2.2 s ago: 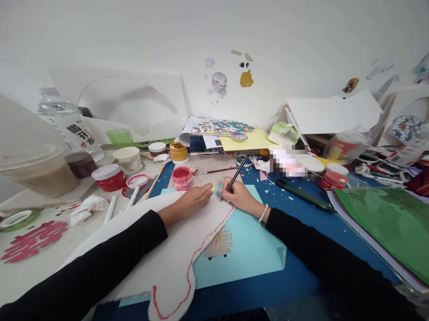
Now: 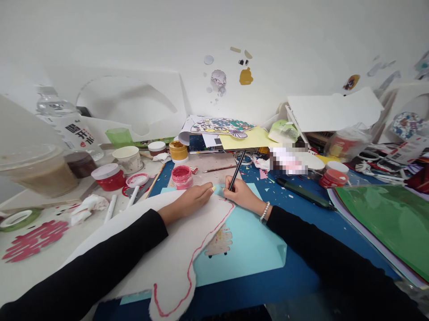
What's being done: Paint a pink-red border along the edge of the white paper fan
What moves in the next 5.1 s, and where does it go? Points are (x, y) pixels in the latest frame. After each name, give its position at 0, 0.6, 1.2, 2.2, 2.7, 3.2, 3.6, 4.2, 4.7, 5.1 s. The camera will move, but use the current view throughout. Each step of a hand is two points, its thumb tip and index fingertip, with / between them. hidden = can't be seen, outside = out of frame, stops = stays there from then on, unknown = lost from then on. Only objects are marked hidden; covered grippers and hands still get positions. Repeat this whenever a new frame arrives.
thin black paintbrush: (235, 175) (235, 174) (236, 174) (239, 173) (251, 171) (249, 173) (249, 171) (249, 171) (247, 171) (248, 174)
open jar of pink-red paint: (182, 177) (182, 177) (182, 177) (182, 177) (182, 177) (182, 177) (182, 177) (185, 174) (199, 170) (199, 172)
left hand: (215, 190)/(207, 198) (214, 190)/(207, 198) (214, 190)/(207, 197) (214, 190)/(207, 199) (198, 169)/(191, 183) (163, 134)/(156, 156) (178, 164)/(170, 156) (193, 182)/(187, 172) (203, 178)/(200, 160) (203, 178)/(202, 161)
right hand: (225, 192)/(230, 192) (226, 192)/(230, 192) (227, 192)/(231, 192) (228, 189)/(233, 188) (235, 176)/(243, 180) (232, 177)/(240, 181) (230, 174)/(237, 182) (231, 173)/(237, 183) (230, 173)/(236, 183) (230, 170)/(225, 170)

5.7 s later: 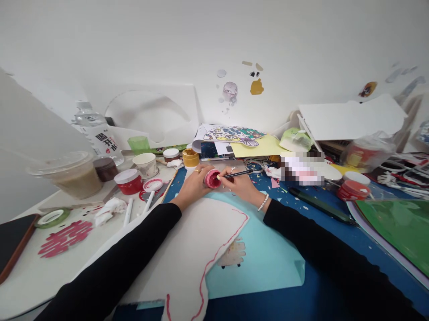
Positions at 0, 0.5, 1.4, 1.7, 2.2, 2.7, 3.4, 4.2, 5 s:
thin black paintbrush: (236, 175) (235, 176) (253, 179) (246, 180) (242, 182) (241, 182) (241, 182) (242, 182) (248, 183)
right hand: (221, 178)/(220, 182) (220, 179)/(218, 182) (236, 186)/(237, 187) (235, 185)/(238, 192) (232, 189)/(236, 196) (231, 190)/(235, 196) (231, 191)/(235, 196) (231, 191)/(235, 196) (236, 182)/(231, 181)

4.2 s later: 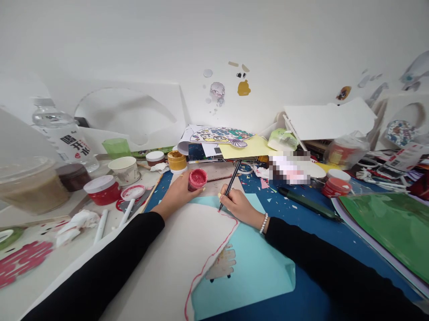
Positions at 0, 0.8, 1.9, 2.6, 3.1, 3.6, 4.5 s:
thin black paintbrush: (231, 185) (237, 186) (229, 189) (250, 185) (232, 185) stops
right hand: (220, 196)/(224, 201) (224, 186)/(219, 185) (218, 189)/(212, 188) (233, 182)/(229, 179) (221, 193)/(226, 201) stops

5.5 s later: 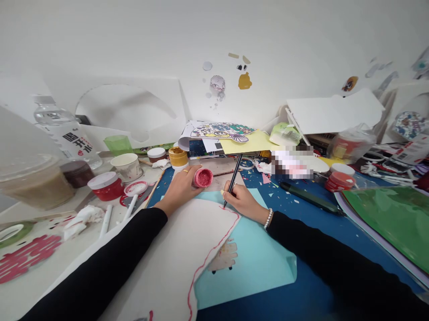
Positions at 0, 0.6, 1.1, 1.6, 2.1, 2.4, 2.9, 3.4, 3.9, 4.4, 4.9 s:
thin black paintbrush: (233, 181) (233, 181) (233, 181) (234, 178) (242, 182) (240, 183) (240, 183) (239, 184) (238, 184) (238, 183) (241, 183)
right hand: (223, 193)/(229, 199) (224, 193)/(230, 199) (225, 193)/(231, 199) (226, 192)/(232, 197) (222, 191)/(233, 193) (222, 190)/(233, 194) (227, 191)/(235, 196) (228, 192)/(235, 196) (229, 192)/(235, 196) (229, 193)/(234, 196) (229, 186)/(237, 192)

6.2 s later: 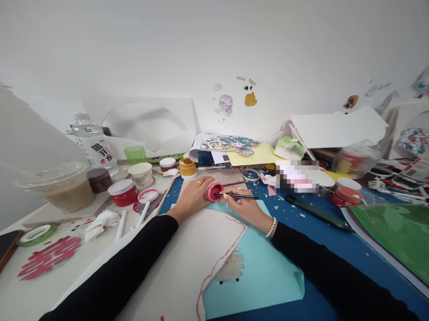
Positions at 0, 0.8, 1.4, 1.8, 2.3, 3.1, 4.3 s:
left hand: (214, 198)/(216, 182) (212, 195)/(208, 179) stops
right hand: (227, 196)/(220, 196) (227, 197)/(232, 202) (225, 200)/(229, 204) (225, 201)/(230, 205) (226, 201)/(230, 205) (230, 203)/(233, 207) (230, 206)/(231, 209)

